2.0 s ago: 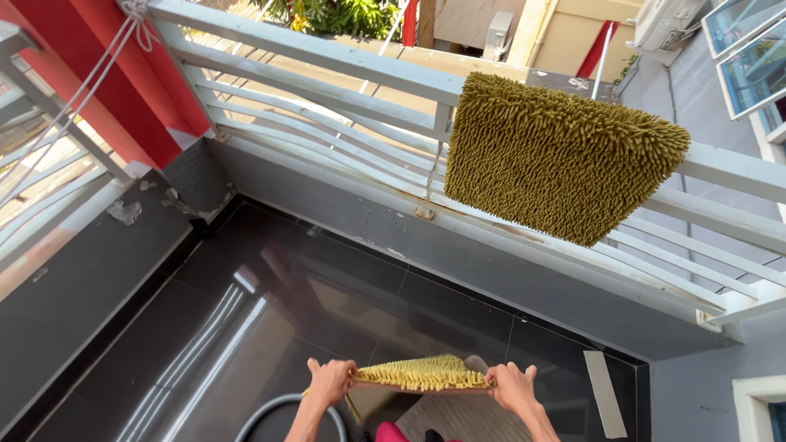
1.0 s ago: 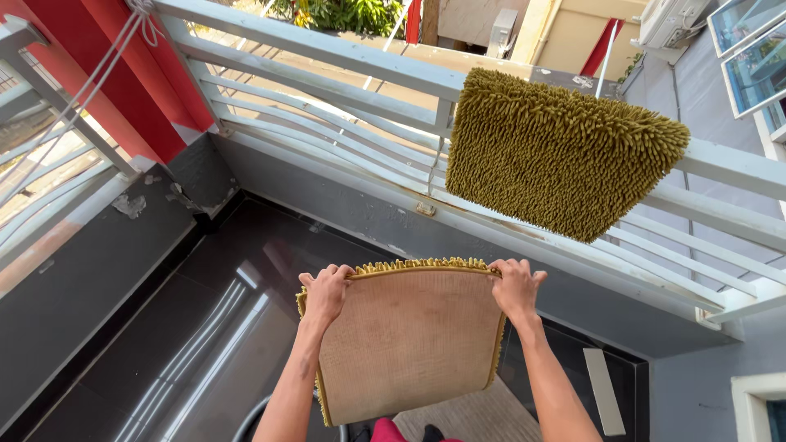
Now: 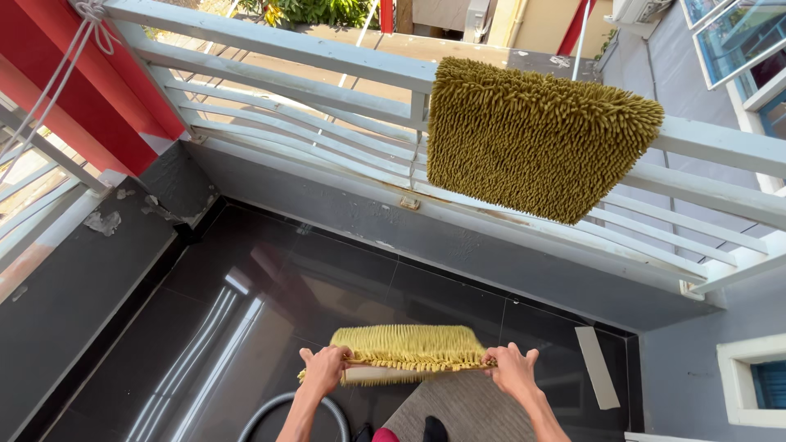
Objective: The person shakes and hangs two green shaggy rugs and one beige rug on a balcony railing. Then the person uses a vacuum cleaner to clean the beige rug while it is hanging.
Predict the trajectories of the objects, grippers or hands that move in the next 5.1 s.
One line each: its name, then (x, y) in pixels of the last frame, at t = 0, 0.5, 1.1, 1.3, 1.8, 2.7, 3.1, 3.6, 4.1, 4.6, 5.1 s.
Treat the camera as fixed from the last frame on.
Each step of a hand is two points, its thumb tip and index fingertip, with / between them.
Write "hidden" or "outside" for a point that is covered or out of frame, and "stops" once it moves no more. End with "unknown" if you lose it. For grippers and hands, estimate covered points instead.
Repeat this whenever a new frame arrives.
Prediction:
green shaggy rug: (405, 350) (414, 358) (385, 332) (395, 377) (399, 358) (352, 251) (355, 147) (347, 48) (361, 61) (358, 68) (350, 63)
left hand: (341, 360)/(348, 353) (359, 292)/(363, 285) (403, 360)/(402, 355) (399, 349)/(397, 350) (367, 278)/(381, 276) (297, 203)/(310, 190) (288, 102)/(293, 87) outside outside (335, 16)/(344, 13) (312, 56)/(313, 51)
right hand: (495, 364)/(486, 358) (512, 266)/(507, 256) (408, 336)/(414, 335) (402, 335)/(407, 334) (405, 335)/(406, 330) (388, 220)/(390, 217) (395, 103)/(394, 101) outside outside (418, 67)/(422, 58) (391, 70)/(406, 44)

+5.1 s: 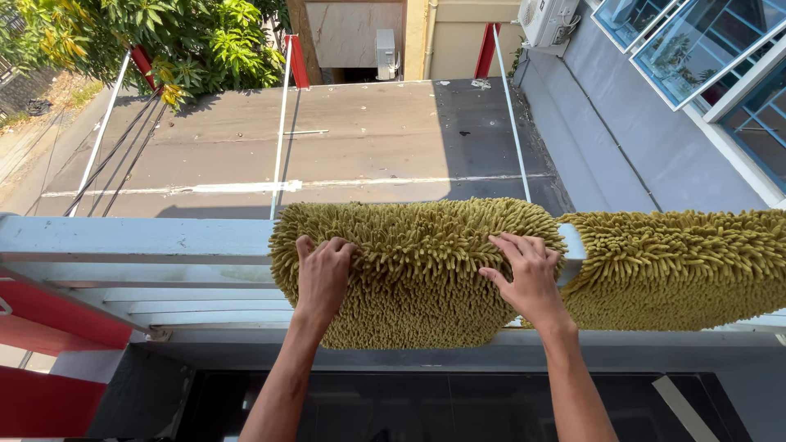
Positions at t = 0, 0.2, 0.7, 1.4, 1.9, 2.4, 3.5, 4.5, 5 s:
green shaggy rug: (415, 268) (410, 262) (412, 276) (407, 264) (411, 261) (410, 265) (393, 261) (403, 316) (403, 316)
left hand: (353, 262)/(352, 253) (347, 253)/(345, 248) (341, 219)/(341, 215) (335, 248)/(334, 243) (351, 206)/(345, 204) (324, 239)/(326, 236) (308, 243)/(307, 242) (403, 382)/(417, 365) outside/(491, 428)
right hand: (481, 274)/(490, 240) (497, 259)/(498, 242) (511, 215)/(505, 212) (508, 250)/(508, 248) (502, 200)/(504, 198) (511, 241)/(512, 241) (500, 234)/(498, 237) (407, 383)/(417, 344) (505, 437)/(490, 401)

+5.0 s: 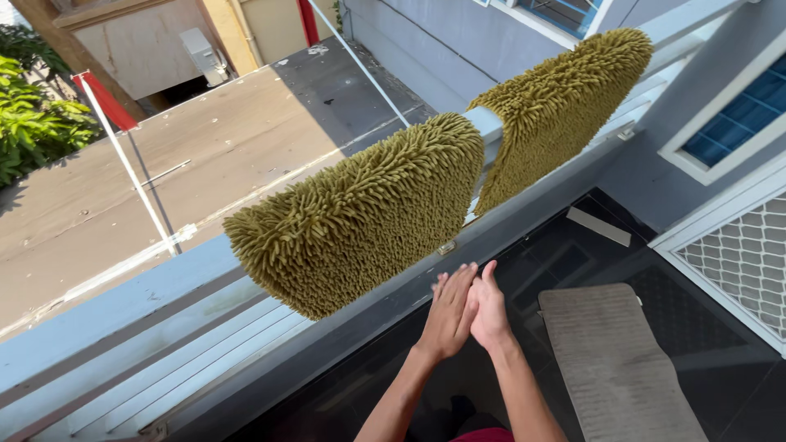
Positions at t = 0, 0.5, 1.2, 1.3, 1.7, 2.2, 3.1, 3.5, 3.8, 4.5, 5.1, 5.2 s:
beige ribbed rug: (614, 366) (614, 366) (614, 366) (614, 366) (614, 366) (614, 366) outside outside outside outside (704, 361) (722, 340)
left hand: (479, 300)/(475, 268) (581, 286)/(586, 283) (667, 342)/(652, 353) (684, 335)/(659, 344) (681, 351)/(684, 335) (676, 349)/(676, 344) (688, 374)/(680, 368) (767, 413)/outside outside (772, 373)/(773, 380) (708, 279)/(703, 284) (740, 256)/(736, 257)
right hand: (487, 270)/(465, 258) (591, 321)/(590, 299) (730, 377)/(730, 388) (741, 386)/(756, 386) (743, 418)/(753, 420) (667, 373)/(673, 376) (647, 355)/(659, 376) outside outside outside (759, 389)/(756, 388) outside

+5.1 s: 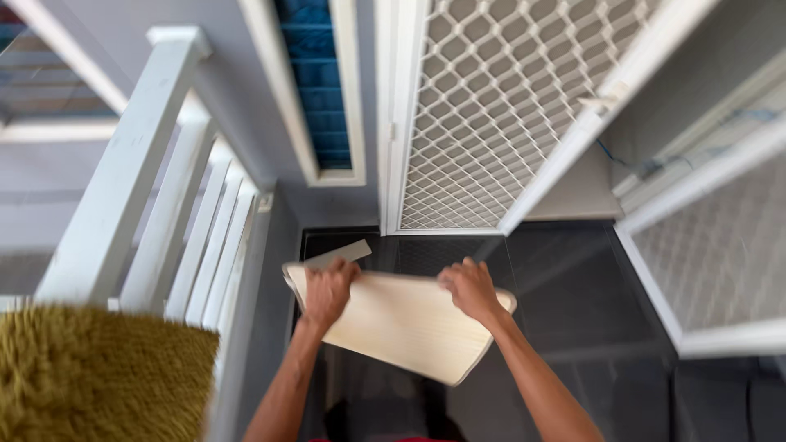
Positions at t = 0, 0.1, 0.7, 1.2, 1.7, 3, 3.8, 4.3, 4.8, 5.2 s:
beige ribbed rug: (403, 322) (393, 309) (375, 314) outside outside (382, 415) (399, 395) (377, 402) (347, 420) (378, 409)
left hand: (351, 272)/(354, 273) (340, 252)/(341, 250) (321, 316)/(325, 312) (358, 394)/(356, 396) (349, 437)/(351, 433) (339, 424)/(338, 421) (383, 404)/(381, 399) (331, 432)/(331, 427) outside/(283, 441) (374, 408)/(373, 408)
right hand: (443, 289)/(443, 288) (436, 261)/(438, 250) (404, 230)/(400, 219) (394, 279)/(394, 282) (361, 297)/(364, 299) (339, 293)/(343, 294) (387, 281)/(383, 282) (324, 287)/(329, 289) (277, 288)/(284, 292) (362, 280)/(366, 285)

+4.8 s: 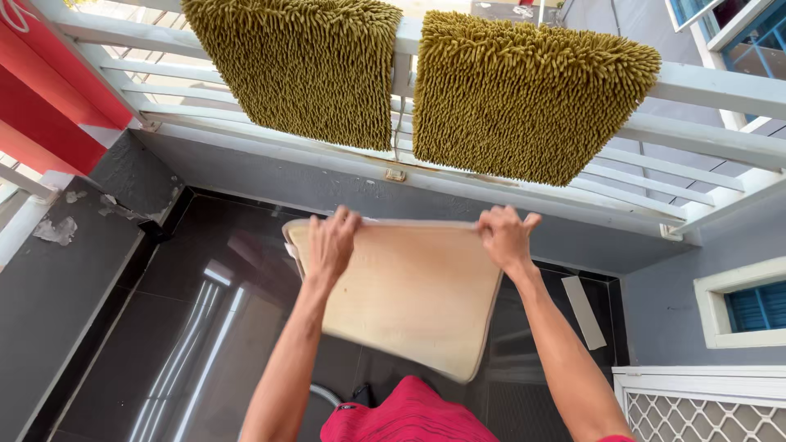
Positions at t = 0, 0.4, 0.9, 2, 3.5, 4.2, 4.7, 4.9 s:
beige ribbed rug: (403, 292) (390, 318) (397, 304) (389, 305) (283, 388) (116, 431) outside outside
left hand: (351, 223)/(356, 222) (352, 301)/(352, 300) (346, 234)/(344, 234) (330, 273)/(339, 270) (238, 394)/(239, 390) outside outside outside
right hand: (484, 229)/(479, 235) (474, 310)/(469, 313) (474, 238)/(470, 245) (457, 272)/(455, 275) (284, 357)/(292, 371) (123, 414)/(140, 410) outside outside

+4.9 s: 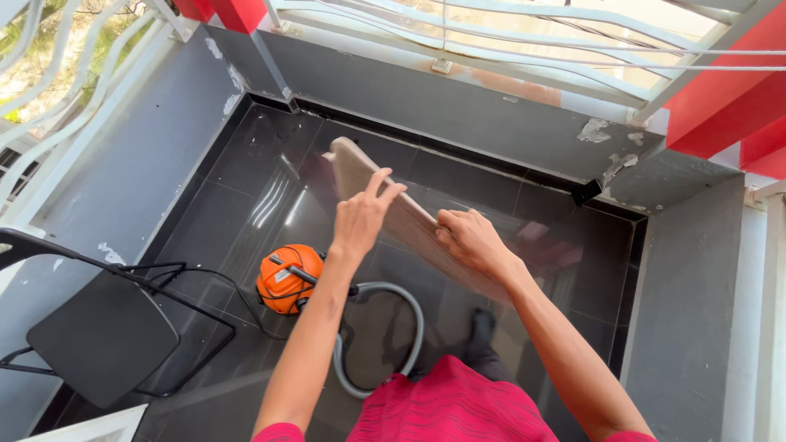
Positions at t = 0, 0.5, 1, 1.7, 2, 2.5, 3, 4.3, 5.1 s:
beige ribbed rug: (411, 223) (444, 237) (462, 235) (467, 244) (462, 263) (449, 284) (413, 308) (395, 180) (290, 130)
left hand: (378, 202)/(400, 183) (400, 209)/(401, 209) (411, 230)/(409, 229) (416, 253)/(410, 250) (410, 260)/(406, 258) (397, 296)/(394, 294) (355, 311)/(352, 308) (346, 199)/(346, 201) (230, 136)/(227, 135)
right hand: (438, 230)/(446, 231) (462, 221)/(464, 216) (504, 210)/(502, 205) (499, 197)/(497, 194) (499, 211)/(494, 209) (484, 249)/(480, 247) (447, 251)/(440, 250) (413, 131)/(408, 126) (288, 61)/(284, 56)

